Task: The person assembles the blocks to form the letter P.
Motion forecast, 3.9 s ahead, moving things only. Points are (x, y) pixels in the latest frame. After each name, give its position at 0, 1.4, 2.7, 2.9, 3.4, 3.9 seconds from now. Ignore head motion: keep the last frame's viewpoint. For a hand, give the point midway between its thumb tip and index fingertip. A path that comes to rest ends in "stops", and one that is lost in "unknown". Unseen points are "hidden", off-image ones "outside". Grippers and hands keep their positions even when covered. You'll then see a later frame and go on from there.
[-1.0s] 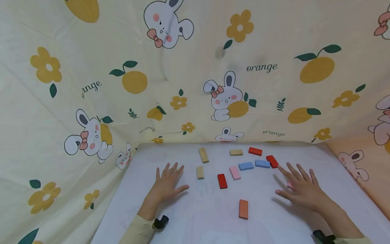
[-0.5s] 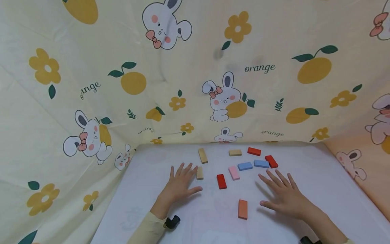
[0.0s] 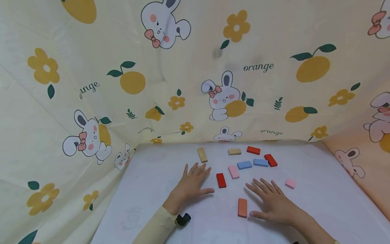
salmon orange block: (243, 207) (243, 208) (226, 224) (225, 227) stops
red block: (221, 180) (221, 180) (221, 200) (221, 203) (221, 204) (222, 207)
left hand: (216, 179) (222, 181) (222, 200) (222, 202) stops
right hand: (251, 199) (247, 210) (232, 226) (231, 228) stops

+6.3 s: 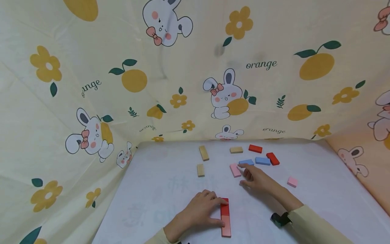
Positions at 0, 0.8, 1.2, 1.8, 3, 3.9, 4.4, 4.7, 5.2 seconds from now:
pink block: (235, 170) (235, 170) (235, 171) (233, 179) (225, 189) stops
right hand: (242, 174) (239, 172) (240, 173) (238, 179) (230, 189) (229, 190) (230, 186) (228, 179) (219, 171)

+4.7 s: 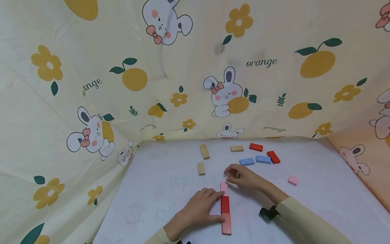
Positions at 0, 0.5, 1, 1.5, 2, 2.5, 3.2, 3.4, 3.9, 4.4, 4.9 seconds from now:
natural wood block: (201, 169) (201, 169) (201, 169) (201, 169) (201, 168) (206, 168) (218, 171) (221, 172) (223, 174) stops
right hand: (229, 177) (220, 169) (212, 167) (207, 168) (207, 169) (211, 168) (224, 172) (227, 173) (229, 175) stops

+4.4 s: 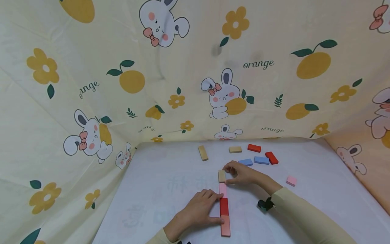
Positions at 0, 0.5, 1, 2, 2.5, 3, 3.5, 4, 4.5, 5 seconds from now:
right hand: (228, 177) (228, 177) (226, 176) (226, 173) (227, 167) (219, 158) (213, 153) (210, 152) (209, 152) (207, 153)

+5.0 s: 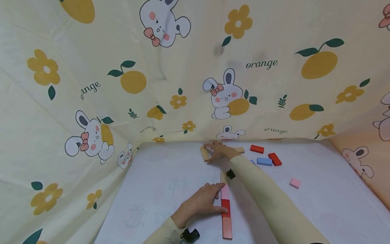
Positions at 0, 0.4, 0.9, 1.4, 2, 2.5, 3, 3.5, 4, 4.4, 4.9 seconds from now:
long natural wood block: (205, 154) (205, 154) (208, 154) (220, 154) (223, 160) stops
right hand: (209, 153) (209, 154) (214, 154) (224, 154) (228, 160) (228, 162) (228, 163) (228, 163) (228, 163) (228, 162) (239, 157)

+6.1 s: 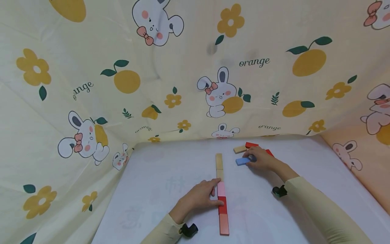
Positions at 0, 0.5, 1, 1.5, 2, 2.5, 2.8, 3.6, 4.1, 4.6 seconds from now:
blue block: (243, 161) (238, 160) (232, 157) (230, 156) stops
right hand: (248, 161) (244, 160) (237, 158) (236, 156) (234, 155) (234, 155) (235, 152) (244, 148) (246, 149) (249, 153)

